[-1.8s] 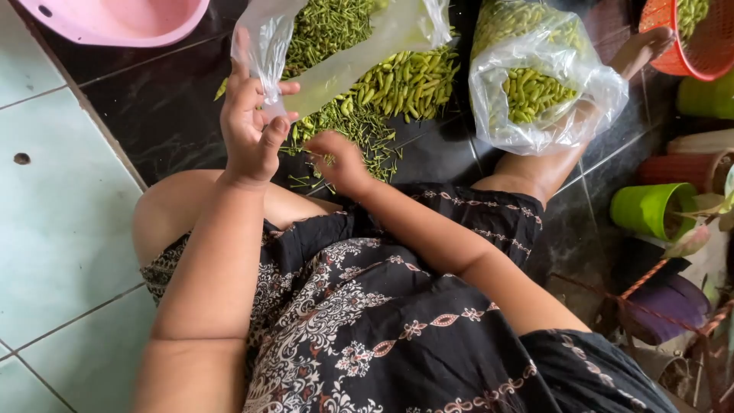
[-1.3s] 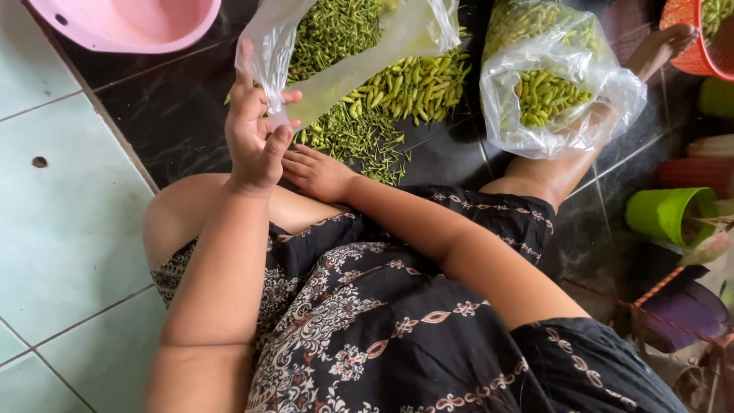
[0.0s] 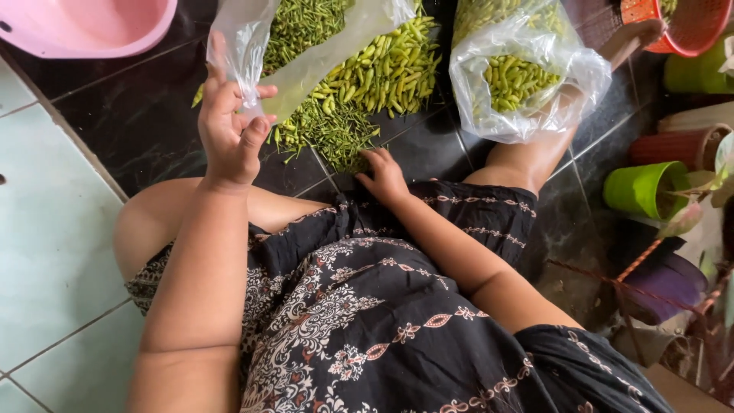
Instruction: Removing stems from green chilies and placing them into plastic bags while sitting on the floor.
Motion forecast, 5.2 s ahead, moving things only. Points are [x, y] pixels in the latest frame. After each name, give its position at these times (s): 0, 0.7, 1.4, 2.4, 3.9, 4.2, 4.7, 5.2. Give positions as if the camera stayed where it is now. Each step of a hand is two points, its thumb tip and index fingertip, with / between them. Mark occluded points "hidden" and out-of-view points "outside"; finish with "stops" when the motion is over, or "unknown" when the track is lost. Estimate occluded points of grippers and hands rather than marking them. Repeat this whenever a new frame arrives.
bunch of green chili stems: [339, 138] [343, 147] [344, 148] [339, 148] [334, 42] [362, 165] stops
right hand: [361, 177]/[361, 150] [376, 119]/[387, 90] [359, 156]/[361, 125] [330, 186]/[342, 125] [355, 8]/[330, 17] outside [402, 132]/[398, 136] [383, 163]/[389, 173]

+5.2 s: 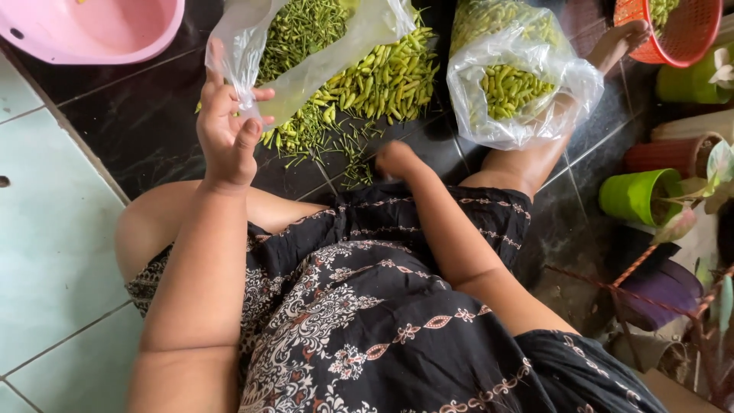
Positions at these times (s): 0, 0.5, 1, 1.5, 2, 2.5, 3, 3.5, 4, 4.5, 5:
bunch of green chili stems: [357, 163] [336, 147] [334, 147] [338, 143] [343, 147] [337, 152] [334, 159] [333, 159] [347, 154] [336, 163] [341, 161]
right hand: [380, 162]/[386, 172] [347, 149]/[346, 146] [359, 152]/[354, 137] [323, 168]/[313, 145] [313, 183]/[297, 167] [341, 164]/[336, 153] [346, 154]/[339, 140] [344, 156]/[341, 146] [391, 89]/[391, 76] [341, 148]/[350, 137] [359, 157]/[376, 130]

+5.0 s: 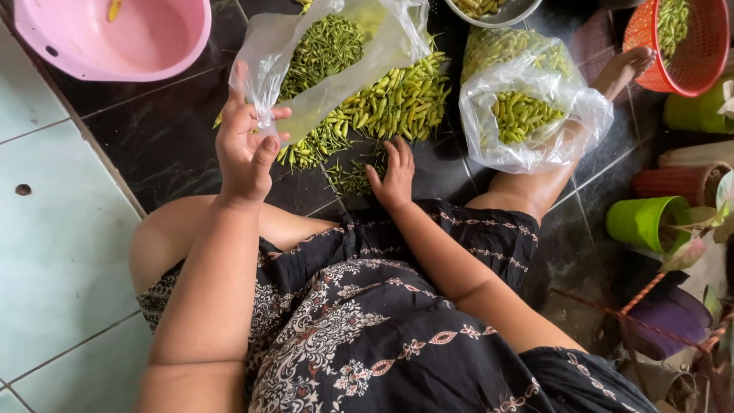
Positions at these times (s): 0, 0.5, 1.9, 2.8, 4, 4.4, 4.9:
clear plastic bag of chili stems: [328, 62] [332, 58] [333, 58] [343, 47] [335, 47] [340, 53] [337, 57]
bunch of green chili stems: [353, 174] [356, 173] [354, 176] [361, 179] [367, 25] hidden hidden
left hand: [274, 137]/[288, 119] [275, 137]/[286, 120] [285, 144]/[273, 125] [280, 142]/[272, 121] [276, 146]/[276, 100] [266, 136]/[269, 83] [269, 137]/[279, 117]
right hand: [368, 168]/[386, 142] [372, 168]/[387, 142] [339, 200]/[352, 148] [348, 170]/[356, 167] [349, 15]/[351, 8] [395, 163]/[394, 146] [366, 170]/[368, 148]

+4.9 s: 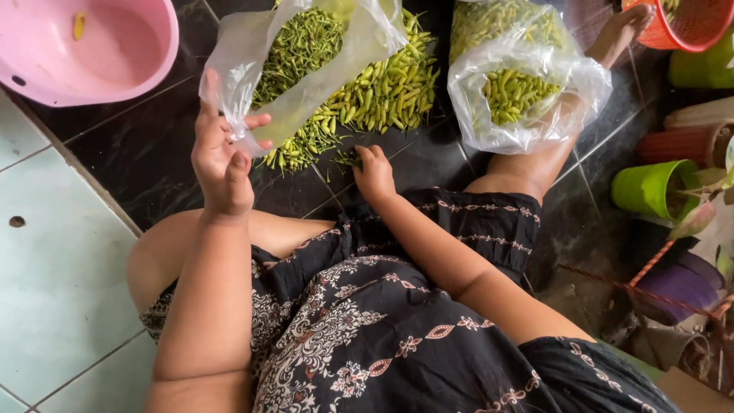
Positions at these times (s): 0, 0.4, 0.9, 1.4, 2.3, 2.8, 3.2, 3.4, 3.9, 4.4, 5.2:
clear plastic bag of chili stems: [303, 62] [303, 65] [306, 66] [308, 64] [308, 12] outside outside outside outside stops
pile of green chilies: [374, 94] [374, 94] [374, 94] [374, 94] [374, 94] [374, 94] [374, 94] [374, 94] [374, 94] [374, 94] [322, 96]
left hand: [242, 151]/[254, 129] [241, 153]/[258, 129] [243, 154]/[262, 129] [250, 152]/[258, 134] outside [212, 89]/[235, 78] [236, 153]/[238, 155] [244, 145]/[242, 147] [289, 159]/[284, 156] [217, 108]/[208, 114] [254, 113]/[237, 85]
right hand: [358, 169]/[358, 147] [327, 181]/[342, 148] [344, 175]/[339, 162] [348, 115]/[348, 104] unknown

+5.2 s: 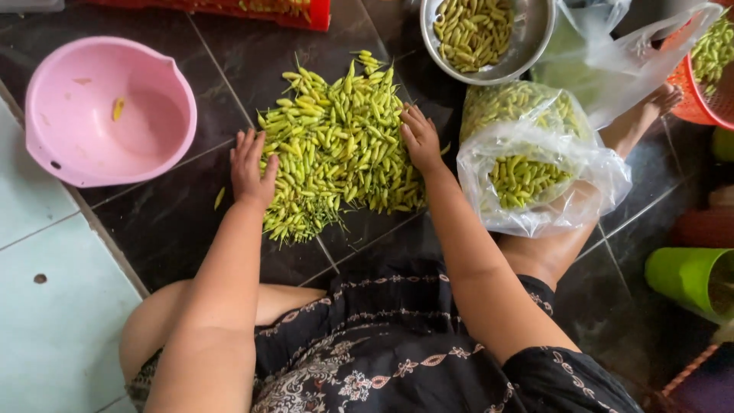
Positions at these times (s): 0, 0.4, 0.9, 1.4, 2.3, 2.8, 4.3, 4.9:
pile of green chilies: [335, 149] [333, 144] [342, 148] [343, 150] [330, 179] [325, 165] stops
left hand: [277, 156]/[264, 130] [298, 160]/[279, 135] [306, 112]/[294, 106] [331, 91]/[324, 74] [266, 149]/[253, 131] [323, 286]/[325, 254] [285, 202]/[276, 200] [335, 235]/[330, 227]
right hand: [401, 124]/[400, 107] [377, 148]/[375, 125] [386, 94]/[378, 98] [361, 80]/[350, 62] [377, 127]/[367, 112] [386, 187]/[386, 173] [349, 222]/[353, 219] [388, 193]/[391, 188]

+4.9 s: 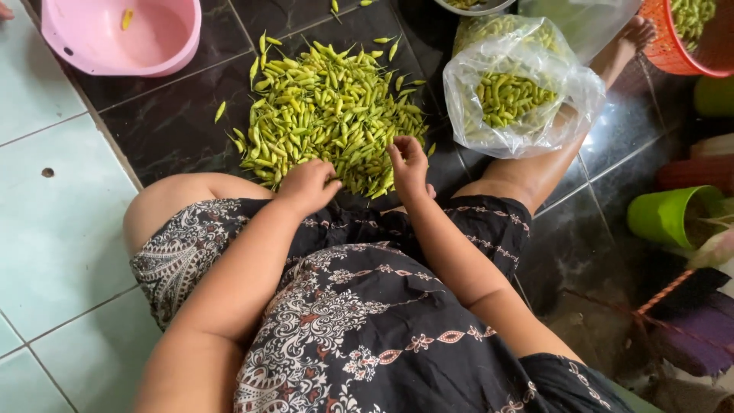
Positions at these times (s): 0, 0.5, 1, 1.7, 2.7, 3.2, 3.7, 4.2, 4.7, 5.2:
pile of green chilies: [330, 117] [330, 117] [332, 97] [320, 95] [402, 85] [402, 85] [353, 90] [336, 95] stops
left hand: [337, 186]/[331, 179] [318, 158]/[297, 158] [282, 141]/[249, 153] [288, 140]/[259, 153] [359, 176]/[337, 189] [243, 108]/[221, 115] [269, 116]/[255, 116] [317, 157]/[310, 169] [326, 145]/[319, 147] [349, 188]/[347, 196]
right hand: [390, 147]/[392, 142] [385, 158]/[388, 158] [426, 157]/[426, 153] [377, 127]/[390, 123] [358, 176]/[360, 180] [431, 118]/[444, 113] [405, 110]/[425, 104] [386, 173]/[388, 177] [385, 164]/[382, 154] [379, 165]/[379, 156]

